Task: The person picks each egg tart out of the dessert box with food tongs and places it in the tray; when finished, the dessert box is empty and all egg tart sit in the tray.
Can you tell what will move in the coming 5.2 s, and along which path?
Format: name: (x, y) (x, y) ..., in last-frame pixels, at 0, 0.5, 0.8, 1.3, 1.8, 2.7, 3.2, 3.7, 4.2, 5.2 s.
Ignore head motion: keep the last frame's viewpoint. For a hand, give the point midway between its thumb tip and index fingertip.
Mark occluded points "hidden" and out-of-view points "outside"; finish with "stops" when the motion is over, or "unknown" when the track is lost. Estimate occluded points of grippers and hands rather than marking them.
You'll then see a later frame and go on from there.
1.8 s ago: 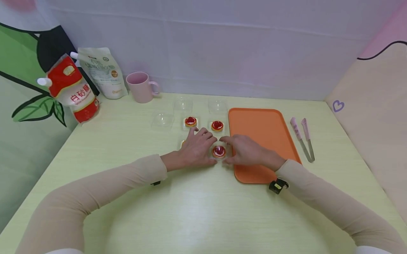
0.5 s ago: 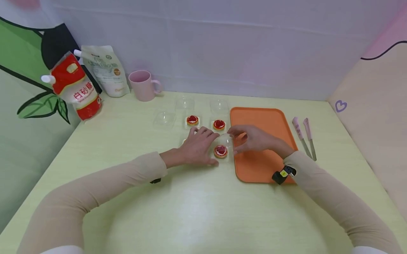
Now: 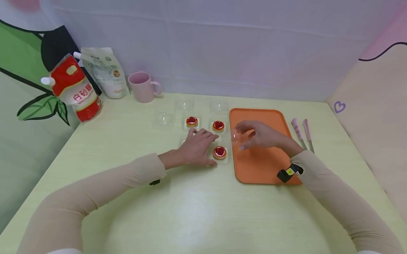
clear plastic lid: (236, 138) (226, 126) (217, 117) (205, 114) (187, 111) (161, 131) (156, 137) (155, 138) (156, 140) (157, 141)
left hand: (212, 150) (210, 126) (207, 110) (196, 103) (173, 104) (148, 128) (146, 135) (145, 137) (144, 135) (155, 119)
right hand: (231, 138) (226, 124) (220, 114) (208, 104) (189, 106) (163, 128) (159, 134) (157, 136) (158, 134) (215, 98)

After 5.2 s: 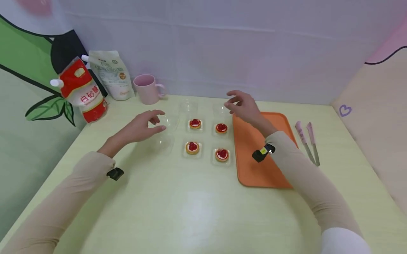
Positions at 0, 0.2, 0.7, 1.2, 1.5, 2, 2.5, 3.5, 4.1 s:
pink-tipped metal tongs: (308, 143) (308, 143) (308, 143) (308, 143) (302, 141) (305, 136) (278, 116) (209, 115) (206, 116)
left hand: (159, 121) (169, 120) (186, 122) stops
right hand: (220, 100) (249, 103) (297, 114) (307, 128) (301, 134) (304, 137) (278, 119) (208, 119) (204, 119)

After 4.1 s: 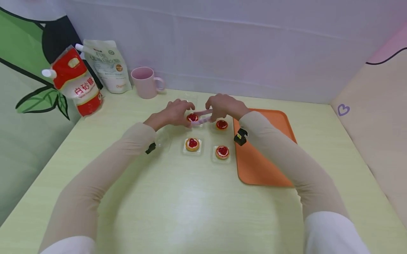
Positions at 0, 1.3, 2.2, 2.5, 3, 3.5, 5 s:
pink-tipped metal tongs: (210, 115) (205, 107) (204, 105) (206, 103) (205, 102) (205, 104) (277, 111)
red-topped egg tart: (193, 119) (193, 119) (191, 118) (192, 118) (193, 117) (193, 118) (256, 121)
right hand: (205, 116) (194, 107) (193, 106) (195, 106) (194, 106) (194, 108) (265, 109)

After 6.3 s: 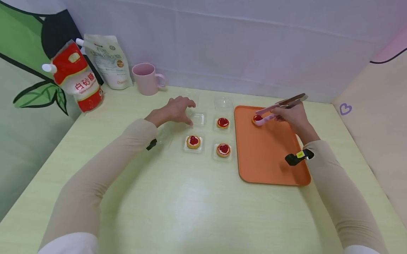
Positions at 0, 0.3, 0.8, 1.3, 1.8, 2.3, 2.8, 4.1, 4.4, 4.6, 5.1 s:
pink-tipped metal tongs: (281, 109) (282, 109) (281, 101) (262, 101) (250, 103) (246, 104) (238, 105) stops
left hand: (189, 116) (188, 116) (189, 116) (189, 115) (202, 115) (214, 121) stops
right hand: (268, 107) (268, 106) (267, 98) (248, 99) (238, 101) (234, 105) (226, 106) (224, 111) stops

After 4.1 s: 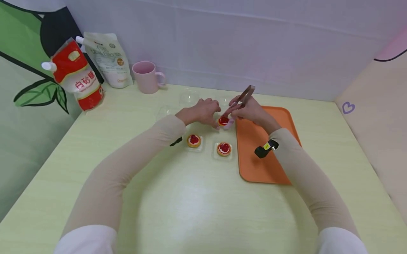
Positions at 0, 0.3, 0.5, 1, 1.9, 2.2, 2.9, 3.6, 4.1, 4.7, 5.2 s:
pink-tipped metal tongs: (238, 104) (240, 105) (240, 106) (240, 104) (295, 98) (293, 105) (295, 106) (294, 100) (276, 102) (250, 106) (221, 115)
red-topped egg tart: (224, 122) (225, 122) (225, 122) (225, 120) (273, 110) (273, 117) stops
left hand: (214, 120) (214, 120) (215, 120) (215, 120) (215, 120) (215, 120) (215, 121) (215, 120) (215, 120) (199, 121) (185, 138)
right hand: (225, 110) (226, 110) (226, 111) (226, 110) (278, 101) (277, 106) (278, 107) (272, 102) (256, 104) (231, 111) (206, 120)

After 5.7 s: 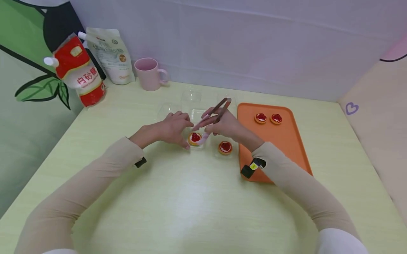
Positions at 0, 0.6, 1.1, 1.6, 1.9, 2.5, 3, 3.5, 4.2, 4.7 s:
pink-tipped metal tongs: (212, 120) (207, 122) (207, 122) (236, 109) (271, 109) (284, 119) (286, 119) (290, 115) (272, 117) (257, 125)
red-topped egg tart: (195, 139) (195, 139) (195, 139) (215, 124) (245, 121) (261, 130) (262, 131) (262, 131) (262, 131) hidden
left hand: (186, 138) (186, 138) (187, 138) (186, 138) (186, 138) (186, 138) (186, 138) (186, 138) (188, 133) (210, 140)
right hand: (198, 124) (194, 128) (194, 128) (218, 114) (249, 111) (265, 120) (268, 120) (270, 115) (251, 119) (239, 128)

